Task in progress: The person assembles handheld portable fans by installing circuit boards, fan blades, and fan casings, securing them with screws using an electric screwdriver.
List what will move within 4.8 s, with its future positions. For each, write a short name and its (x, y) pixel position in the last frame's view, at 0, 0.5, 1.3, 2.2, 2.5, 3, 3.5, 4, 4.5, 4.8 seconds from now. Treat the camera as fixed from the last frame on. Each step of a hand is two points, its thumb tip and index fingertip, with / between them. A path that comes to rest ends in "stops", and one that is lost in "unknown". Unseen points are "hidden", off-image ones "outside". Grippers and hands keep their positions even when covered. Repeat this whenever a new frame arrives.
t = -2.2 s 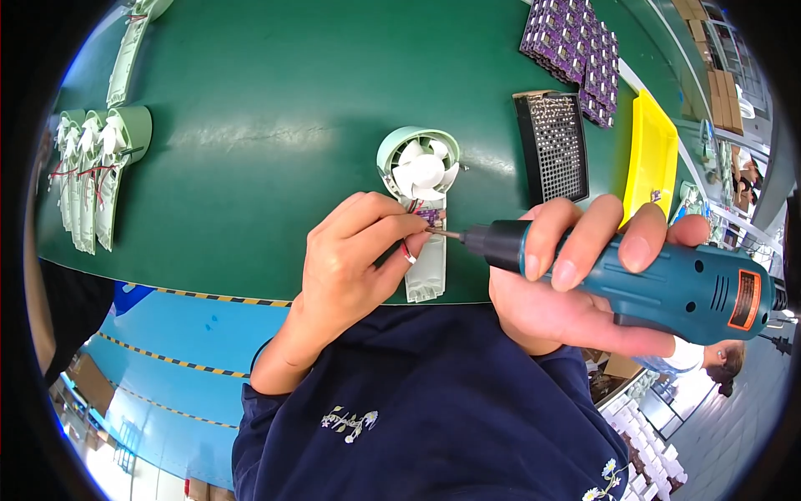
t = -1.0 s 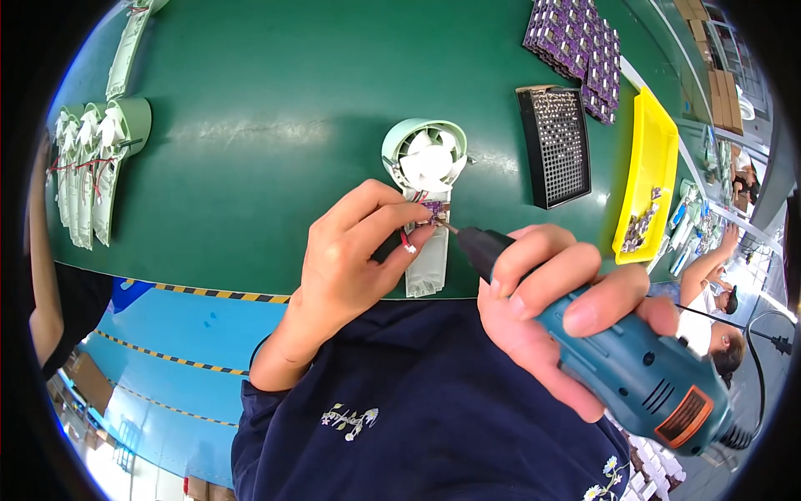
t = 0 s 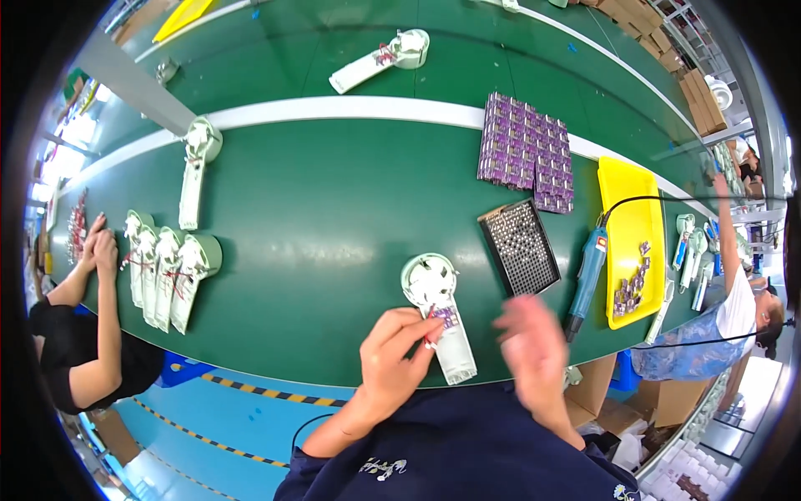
mint green handheld fan casing: (439, 311) (458, 299) (369, 251) (130, 217) (120, 208) hidden hidden hidden hidden hidden
mint green handheld fan casing: (195, 165) (195, 165) (195, 165) (195, 165) (195, 165) (275, 232) (422, 312) (430, 309) stops
small purple circuit board: hidden hidden hidden hidden hidden hidden (640, 243) (446, 322) (435, 324) (437, 323)
left hand: (435, 330)/(435, 320) (447, 322)/(450, 309) (364, 291)/(358, 266) (119, 232)/(116, 231) (195, 174)/(192, 150) (252, 215)/(258, 217) (394, 310)/(399, 298) (409, 310)/(417, 305) stops
right hand: (520, 333)/(532, 300) (460, 325)/(448, 312) (383, 295)/(381, 266) (398, 306)/(389, 293) (394, 314)/(385, 303) (641, 272)/(647, 260) (634, 256)/(642, 237) (452, 332)/(455, 309) (444, 335)/(442, 311) (446, 333)/(443, 311)

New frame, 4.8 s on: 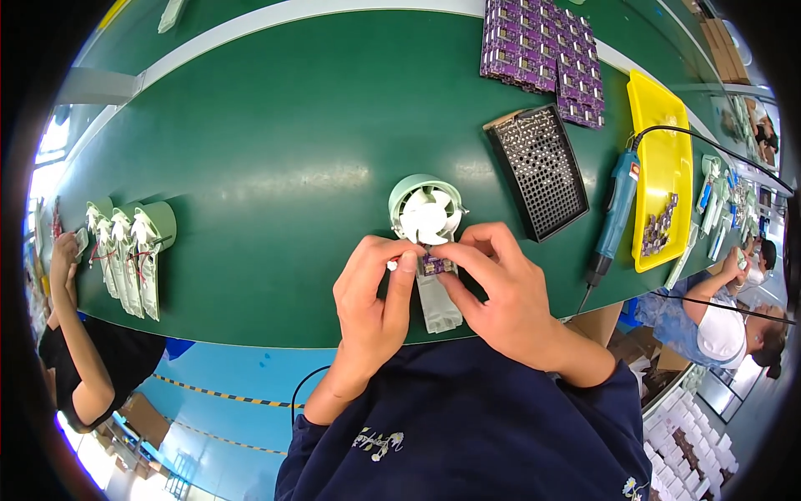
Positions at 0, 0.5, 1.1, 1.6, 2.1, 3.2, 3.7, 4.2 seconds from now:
teal electric screwdriver: (616, 213) (616, 213) (616, 213) (616, 213) (611, 195) (695, 177) (679, 246) (610, 241)
left hand: (402, 251)/(410, 247) (411, 246)/(417, 235) (412, 248)/(418, 241) (426, 264)/(429, 252) (416, 267)/(416, 257) (415, 267)/(418, 256) (430, 271)/(427, 256) (438, 277)/(436, 259)
right hand: (449, 275)/(444, 249) (447, 273)/(443, 245) (445, 275)/(443, 247) (444, 271)/(443, 246) (601, 214)/(630, 199) (708, 237)/(693, 123) (733, 303)/(724, 198) (682, 289)/(644, 178)

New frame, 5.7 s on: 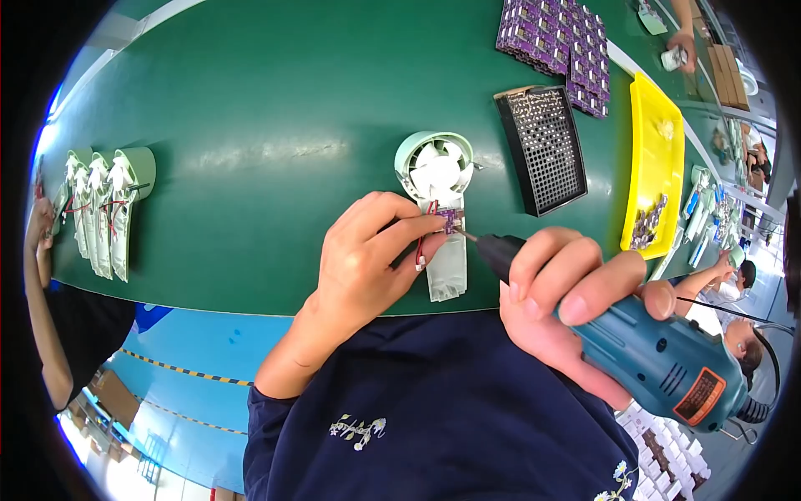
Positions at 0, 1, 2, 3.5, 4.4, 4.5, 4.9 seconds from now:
teal electric screwdriver: (619, 332) (622, 177) (616, 197) stops
mint green handheld fan casing: (441, 210) (451, 208) (466, 179) (73, 182) hidden hidden hidden
mint green handheld fan casing: (125, 204) (125, 204) (125, 204) (125, 204) (220, 180) (243, 177) (384, 218)
small purple circuit board: (447, 220) (454, 220) (468, 188) hidden hidden hidden hidden
left hand: (433, 238)/(437, 220) (439, 235)/(442, 222) (432, 206)/(431, 197) (72, 191)/(75, 195) (172, 196)/(175, 190) (201, 195)/(204, 188) (340, 204)/(343, 206)
right hand: (598, 430)/(673, 303) (604, 188)/(629, 174) (457, 220)/(453, 199) (382, 220)/(373, 203) (570, 208)/(565, 197) (654, 208)/(653, 199) (648, 200)/(659, 201)

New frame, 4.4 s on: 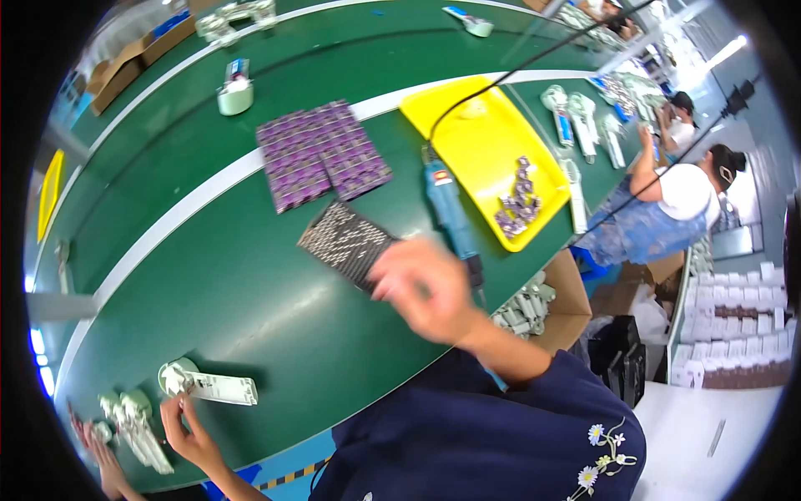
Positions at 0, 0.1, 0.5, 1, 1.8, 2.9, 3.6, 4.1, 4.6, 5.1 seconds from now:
teal electric screwdriver: (448, 213) (448, 213) (448, 213) (448, 213) (448, 213) (448, 213) (479, 193) (450, 209) (445, 207) (474, 267)
mint green handheld fan casing: (204, 385) (213, 379) (293, 365) (325, 350) (326, 355) stops
small purple circuit board: hidden hidden (526, 166) (378, 321) (330, 362) (324, 359) stops
left hand: (183, 405)/(182, 401) (197, 398)/(197, 393) (267, 369)/(271, 369) (309, 363)/(309, 356) (298, 363)/(302, 358) (322, 374)/(316, 362) stops
right hand: (398, 274)/(389, 269) (501, 188)/(497, 180) (523, 168)/(536, 156) (384, 314)/(366, 313) (342, 373)/(328, 352) (347, 363)/(329, 339) (531, 214)/(471, 155) (487, 259)/(435, 165) (476, 260)/(431, 161) (547, 344)/(492, 196)

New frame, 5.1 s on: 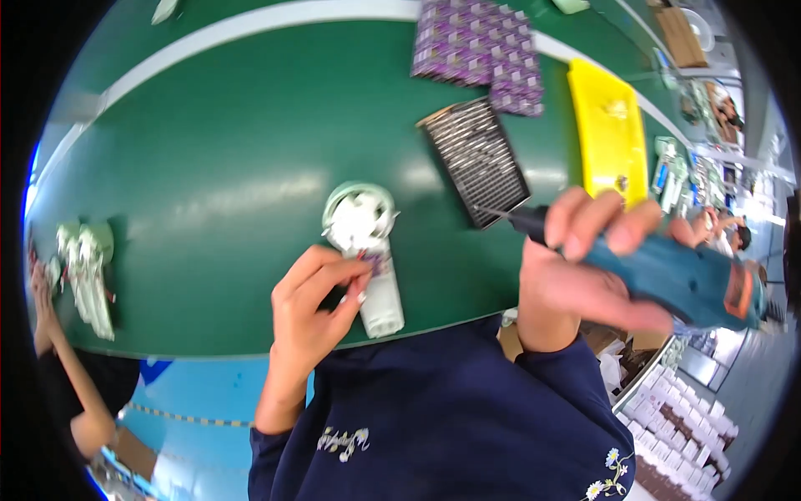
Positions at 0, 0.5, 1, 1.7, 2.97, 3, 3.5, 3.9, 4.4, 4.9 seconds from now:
teal electric screwdriver: (645, 266) (528, 361) (466, 401) (569, 187) stops
mint green handheld fan casing: (368, 254) (365, 255) (355, 256) (393, 251) (383, 187) (377, 187) (269, 209) (53, 206) (66, 199) (41, 226)
small purple circuit board: (372, 263) (385, 259) (375, 259) (395, 251) (388, 200) (384, 200) (289, 207) (56, 205) hidden hidden
left hand: (358, 280)/(363, 266) (365, 275)/(372, 261) (366, 273)/(372, 260) (390, 265)/(388, 257) (371, 238)/(371, 215) (368, 240)/(368, 217) (266, 242)/(269, 228) (53, 217)/(61, 217) (62, 218)/(68, 221) (110, 293)/(98, 271)
right hand: (652, 361)/(692, 223) (508, 438)/(536, 341) (439, 429)/(450, 393) (434, 278)/(429, 243) (394, 227)/(386, 208) (390, 229)/(380, 210) (344, 267)/(336, 222) (348, 257)/(331, 245) (346, 263)/(334, 260) (336, 277)/(326, 273)

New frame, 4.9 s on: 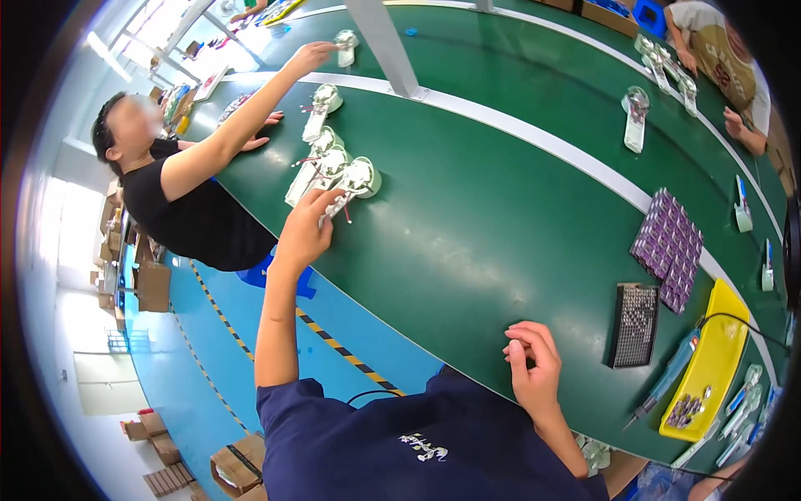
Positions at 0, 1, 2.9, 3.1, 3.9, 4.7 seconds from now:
mint green handheld fan casing: (349, 190) (555, 348) stops
left hand: (334, 212)/(340, 191) (549, 343)/(545, 341) (544, 346)/(547, 341) (545, 345)/(547, 341) (544, 346)/(550, 341) (538, 363)/(548, 352)
right hand: (517, 341)/(511, 335) (598, 374)/(599, 358) (557, 373)/(568, 353) (557, 372)/(568, 353) (551, 371)/(564, 348) (660, 378)/(671, 373)

